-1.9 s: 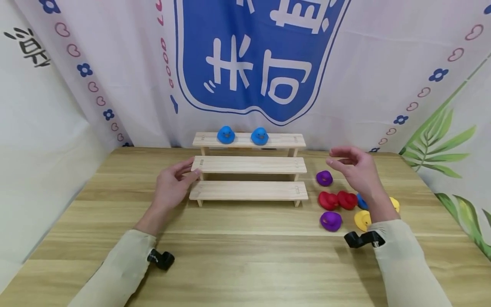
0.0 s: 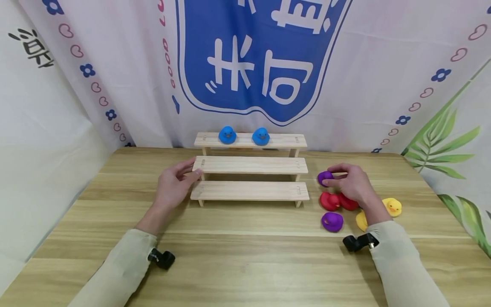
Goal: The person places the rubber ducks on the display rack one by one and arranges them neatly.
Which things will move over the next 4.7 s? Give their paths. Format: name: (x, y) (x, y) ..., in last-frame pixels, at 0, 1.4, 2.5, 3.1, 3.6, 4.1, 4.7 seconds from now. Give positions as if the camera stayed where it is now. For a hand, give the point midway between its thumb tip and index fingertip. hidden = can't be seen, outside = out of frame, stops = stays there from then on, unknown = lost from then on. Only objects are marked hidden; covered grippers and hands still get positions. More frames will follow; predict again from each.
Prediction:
purple rubber duck: (325, 178) (324, 169) (324, 155) (318, 144) (314, 138) (309, 138) (302, 136)
right hand: (318, 175) (316, 167) (316, 152) (310, 143) (306, 137) (301, 138) (294, 135)

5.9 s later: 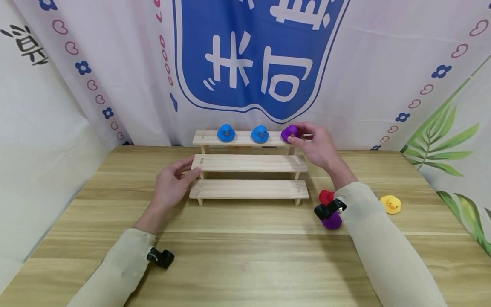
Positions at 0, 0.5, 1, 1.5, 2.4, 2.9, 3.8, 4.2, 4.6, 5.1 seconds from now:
right hand: (282, 132) (282, 133) (282, 133) (289, 133) (311, 143) (324, 151) (353, 170) (362, 179) (364, 186) (365, 192)

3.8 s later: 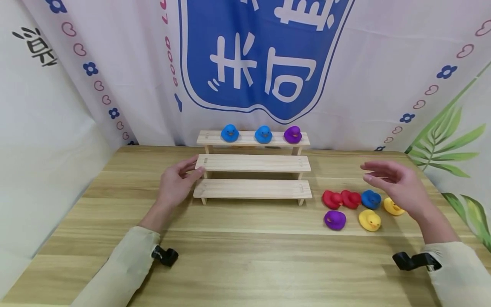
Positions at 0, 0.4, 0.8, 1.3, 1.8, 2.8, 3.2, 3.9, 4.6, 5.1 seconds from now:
blue rubber duck: (371, 200) (371, 200) (371, 200) (371, 200) (371, 200) (371, 199) (371, 199) (372, 196) (369, 187) (359, 176)
right hand: (356, 171) (365, 180) (368, 187) (369, 192) (365, 195) (363, 198) (362, 197) (365, 192) (363, 185) (353, 175)

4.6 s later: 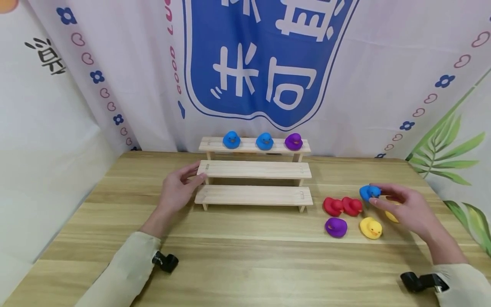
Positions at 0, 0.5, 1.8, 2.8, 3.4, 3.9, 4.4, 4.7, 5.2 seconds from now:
blue rubber duck: (370, 194) (359, 182) (323, 165) (298, 163) (280, 164) (265, 165) (255, 166) (249, 166) (243, 165)
right hand: (364, 191) (354, 181) (316, 162) (290, 162) (272, 162) (257, 164) (246, 164) (241, 166) (234, 164)

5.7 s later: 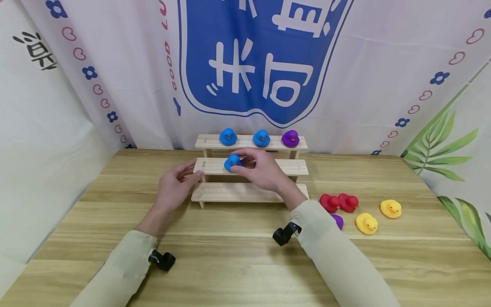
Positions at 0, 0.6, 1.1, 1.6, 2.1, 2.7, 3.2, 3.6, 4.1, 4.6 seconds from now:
right hand: (224, 162) (217, 163) (217, 163) (218, 165) (217, 164) (217, 163) (225, 162) (239, 162) (259, 164) (284, 163)

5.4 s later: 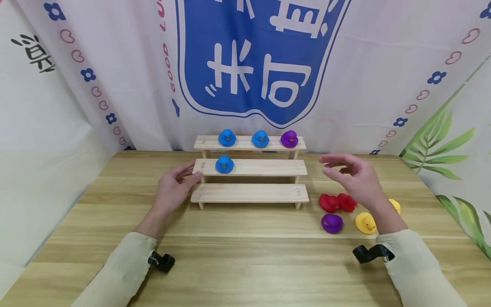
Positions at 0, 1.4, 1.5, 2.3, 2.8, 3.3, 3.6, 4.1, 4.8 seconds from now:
red rubber duck: (329, 203) (329, 203) (329, 203) (329, 202) (326, 201) (327, 195) (325, 190) (324, 181) (318, 177)
right hand: (316, 163) (327, 189) (327, 191) (325, 203) (320, 200) (320, 193) (318, 189) (318, 180) (313, 177)

